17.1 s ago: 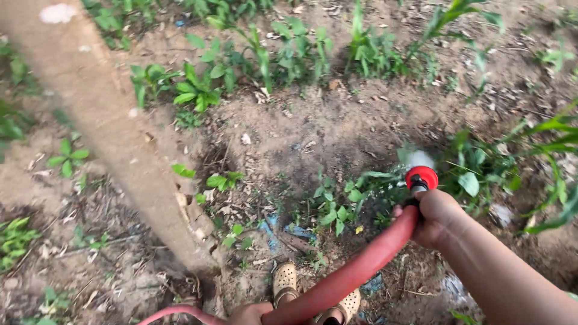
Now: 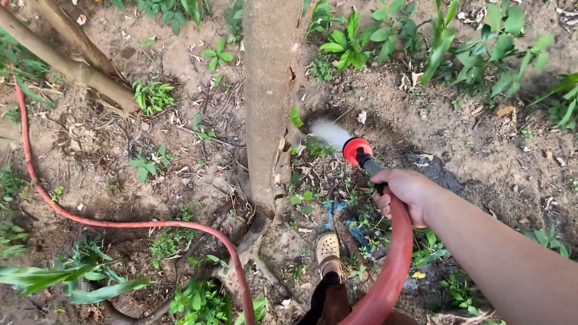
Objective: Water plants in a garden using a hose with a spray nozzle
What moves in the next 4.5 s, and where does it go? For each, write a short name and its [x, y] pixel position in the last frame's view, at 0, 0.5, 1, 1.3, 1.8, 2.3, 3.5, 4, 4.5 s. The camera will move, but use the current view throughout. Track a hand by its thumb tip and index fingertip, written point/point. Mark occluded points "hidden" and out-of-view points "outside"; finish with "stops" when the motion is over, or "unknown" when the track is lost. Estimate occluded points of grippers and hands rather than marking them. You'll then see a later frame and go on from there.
red garden hose with spray nozzle: [400, 242] [414, 236] [438, 251] [440, 249] [429, 213] [435, 219] [451, 248] stops
right hand: [374, 182]/[378, 183] [379, 180]/[381, 179] [394, 193]/[394, 187] [393, 184]/[398, 182] [382, 158]/[388, 159] [391, 163]/[396, 163] [408, 192]/[411, 187] stops

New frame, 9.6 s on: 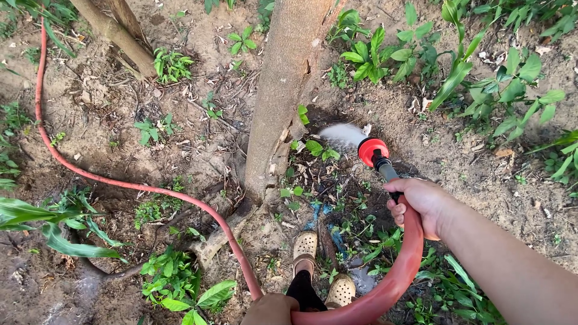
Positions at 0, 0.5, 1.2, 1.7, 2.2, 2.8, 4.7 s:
red garden hose with spray nozzle: [411, 248] [410, 248] [412, 253] [393, 257] [200, 172] [18, 94] [1, 20]
right hand: [387, 190]/[389, 188] [386, 189]/[389, 186] [388, 195]/[392, 195] [374, 197]/[379, 198] [132, 113]/[147, 113] outside [29, 26]/[30, 19]

